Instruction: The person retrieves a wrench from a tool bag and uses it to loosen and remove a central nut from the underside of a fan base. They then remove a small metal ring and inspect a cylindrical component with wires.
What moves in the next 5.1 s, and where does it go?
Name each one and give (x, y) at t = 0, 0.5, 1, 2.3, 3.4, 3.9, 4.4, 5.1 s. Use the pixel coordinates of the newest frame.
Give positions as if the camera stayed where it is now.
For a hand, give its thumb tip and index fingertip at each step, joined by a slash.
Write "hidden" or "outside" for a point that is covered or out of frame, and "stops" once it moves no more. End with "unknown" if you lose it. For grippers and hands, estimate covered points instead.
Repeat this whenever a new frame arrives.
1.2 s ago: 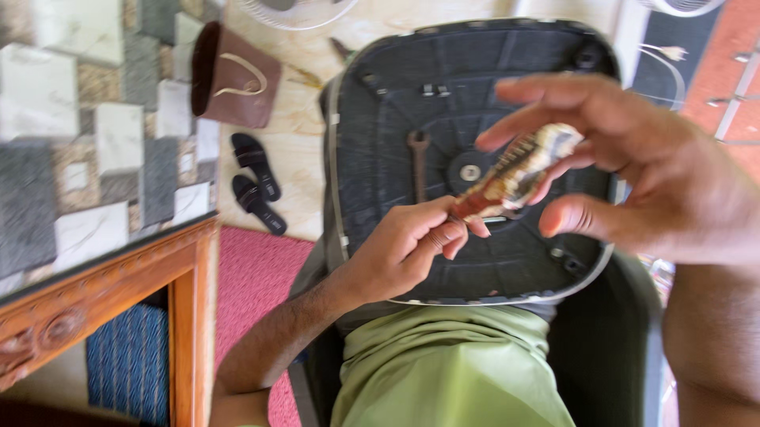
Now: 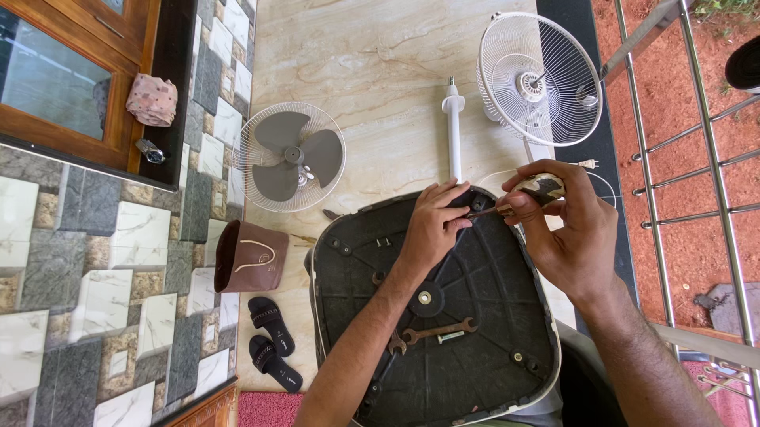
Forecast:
screwdriver with a worn red and cream handle: (522, 200) (519, 200) (516, 199) (482, 189) (487, 179) (499, 177) (562, 175) (479, 345)
left hand: (470, 221)/(472, 211) (469, 220)/(470, 216) (467, 220)/(471, 220) (466, 221)/(467, 219) (466, 222)/(467, 214) (462, 220)/(463, 217) (459, 214)/(464, 201) (472, 343)/(485, 323)
right hand: (513, 190)/(527, 172) (518, 190)/(531, 166) (520, 184)/(537, 163) (484, 189)/(497, 174) (482, 173)/(507, 163) (524, 156)/(555, 140) (657, 157)/(635, 152) (462, 353)/(457, 330)

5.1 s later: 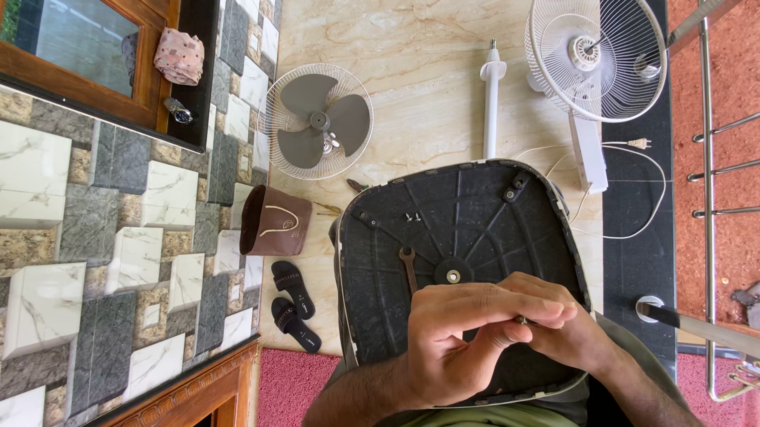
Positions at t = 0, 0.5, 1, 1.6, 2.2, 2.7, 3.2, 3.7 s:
screwdriver with a worn red and cream handle: (524, 325) (527, 331) (525, 324) (526, 334) (506, 335) (629, 248) (593, 161) (580, 158)
left hand: (535, 325)/(551, 305) (540, 324)/(550, 303) (534, 320)/(543, 288) (545, 341)/(546, 293) (455, 273)/(468, 262) (476, 250)/(488, 250) (504, 222)/(511, 183) (504, 219)/(511, 184)
right hand: (496, 330)/(492, 308) (515, 351)/(502, 336) (511, 372)/(499, 357) (507, 397)/(501, 391) (528, 377)/(498, 350) (672, 255)/(677, 224) (572, 163)/(616, 128) (558, 162)/(598, 131)

